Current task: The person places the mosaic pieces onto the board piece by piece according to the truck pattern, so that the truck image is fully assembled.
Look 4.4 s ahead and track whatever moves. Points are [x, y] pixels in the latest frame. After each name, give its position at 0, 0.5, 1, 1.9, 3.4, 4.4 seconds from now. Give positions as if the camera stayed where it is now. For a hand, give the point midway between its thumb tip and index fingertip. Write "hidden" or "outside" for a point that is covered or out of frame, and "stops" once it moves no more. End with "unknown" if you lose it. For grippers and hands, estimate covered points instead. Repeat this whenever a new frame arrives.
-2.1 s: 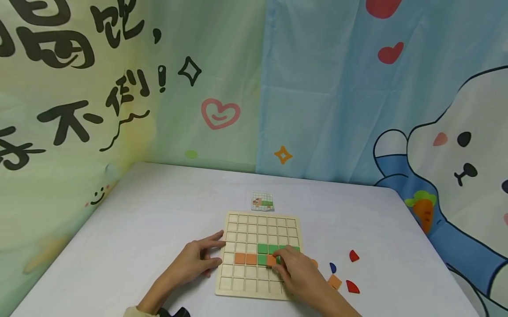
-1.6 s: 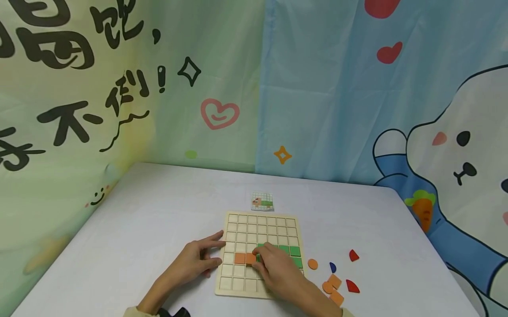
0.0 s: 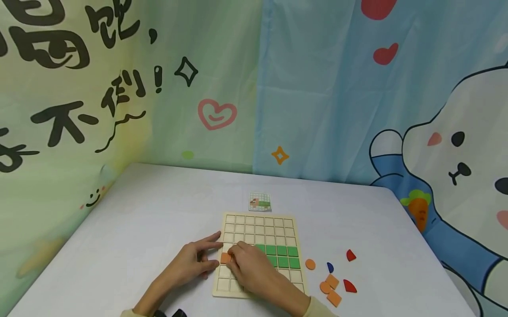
right hand: [235, 256] [235, 256] [246, 253] [319, 266] [338, 278] [338, 278]

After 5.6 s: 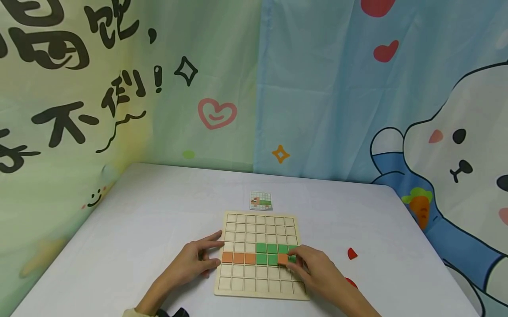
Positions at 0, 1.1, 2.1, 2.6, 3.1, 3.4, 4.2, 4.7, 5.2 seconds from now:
orange square tile: [283, 259] [252, 246] stops
orange square tile: [335, 295] [335, 295] [335, 295] [335, 295] [335, 295] [335, 295] [339, 291] [319, 274] [288, 255]
right hand: [291, 257] [261, 245] [260, 245] [288, 250] [326, 272] [335, 284] [344, 292] [325, 275] [296, 256]

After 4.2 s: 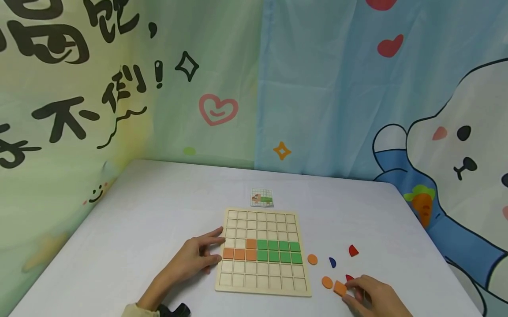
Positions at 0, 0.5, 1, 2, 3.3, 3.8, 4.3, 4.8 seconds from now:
orange square tile: [340, 288] [320, 271] [290, 252] [262, 235] [251, 234] stops
right hand: [345, 289] [326, 272] [297, 253] [271, 235] [260, 232] [271, 232] [309, 234] [345, 244]

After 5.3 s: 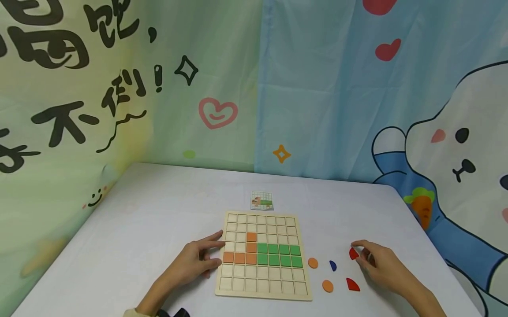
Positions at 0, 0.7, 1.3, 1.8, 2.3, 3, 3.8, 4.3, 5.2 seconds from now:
red quarter-circle tile: [353, 254] [353, 253] [352, 252] [342, 249] [317, 246] [293, 243] [270, 242] [256, 239] [242, 237]
right hand: [356, 249] [356, 251] [355, 250] [346, 248] [322, 246] [299, 241] [276, 239] [263, 236] [249, 233]

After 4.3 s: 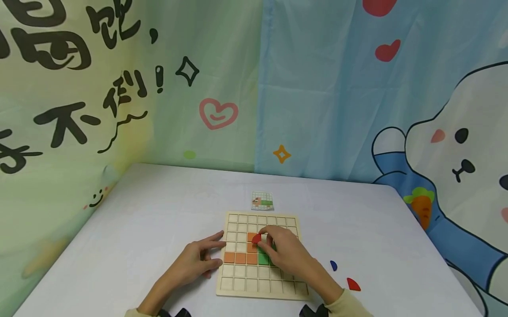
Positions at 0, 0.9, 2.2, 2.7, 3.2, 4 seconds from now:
red quarter-circle tile: [256, 239] [243, 237] stops
right hand: [263, 236] [250, 234] [252, 233] [284, 240] [322, 255] [350, 279]

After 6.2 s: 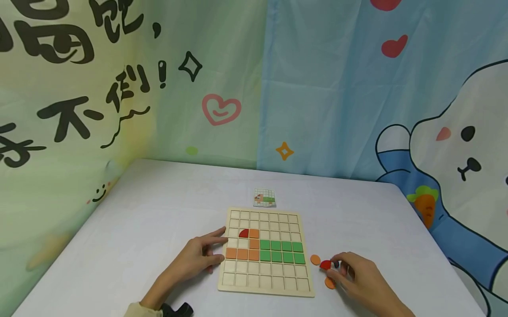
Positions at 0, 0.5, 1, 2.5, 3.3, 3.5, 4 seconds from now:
red quarter-circle tile: [325, 265] [280, 255] [250, 246] [233, 243] stops
right hand: [331, 266] [288, 254] [258, 245] [242, 239] [285, 245] [308, 251] [338, 262]

